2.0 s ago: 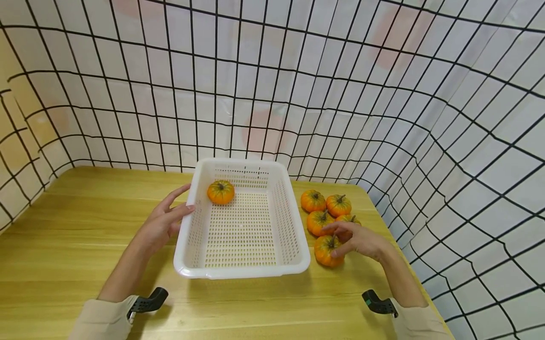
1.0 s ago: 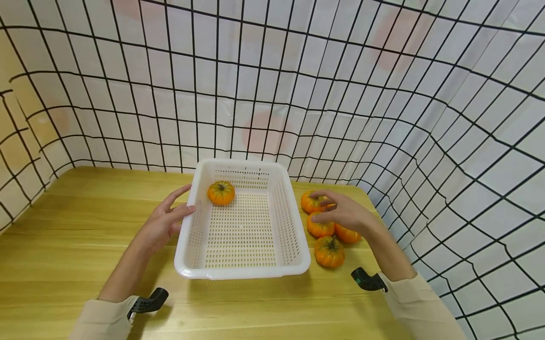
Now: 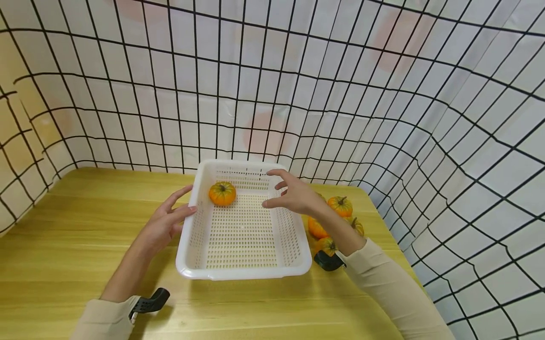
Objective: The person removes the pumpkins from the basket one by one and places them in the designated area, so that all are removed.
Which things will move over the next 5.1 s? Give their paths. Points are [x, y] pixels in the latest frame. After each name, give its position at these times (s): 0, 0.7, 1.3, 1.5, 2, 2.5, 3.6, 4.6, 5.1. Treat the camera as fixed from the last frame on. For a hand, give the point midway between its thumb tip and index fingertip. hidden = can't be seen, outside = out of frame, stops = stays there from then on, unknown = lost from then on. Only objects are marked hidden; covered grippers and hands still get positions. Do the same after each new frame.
right hand: [268, 188] [248, 176] [229, 180] [228, 181] [227, 180] [226, 183] [226, 190] stops

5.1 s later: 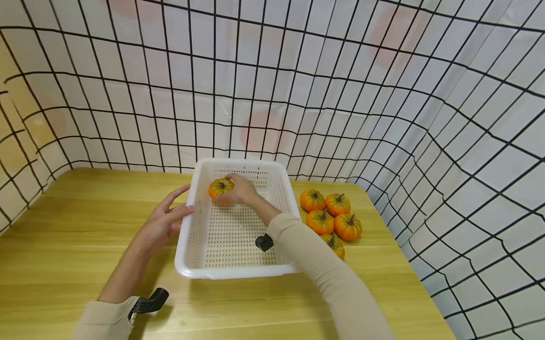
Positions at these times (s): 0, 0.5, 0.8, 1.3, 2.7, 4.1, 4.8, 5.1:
small orange pumpkin: [221, 190] [225, 184] [229, 182] [235, 179] [278, 190] [336, 220] [357, 232] [361, 241]
right hand: [226, 187] [229, 181] [233, 178] [238, 177] [280, 188] [336, 214] [358, 228] [364, 236]

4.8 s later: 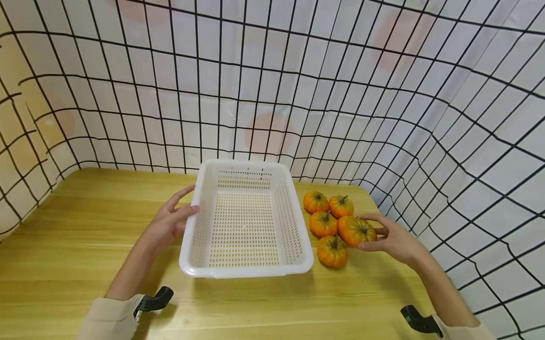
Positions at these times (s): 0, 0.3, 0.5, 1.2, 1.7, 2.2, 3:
small orange pumpkin: [360, 233] [364, 243] [367, 248] [365, 255] stops
right hand: [361, 229] [367, 238] [369, 243] [369, 252] [367, 251] [367, 250] [371, 234]

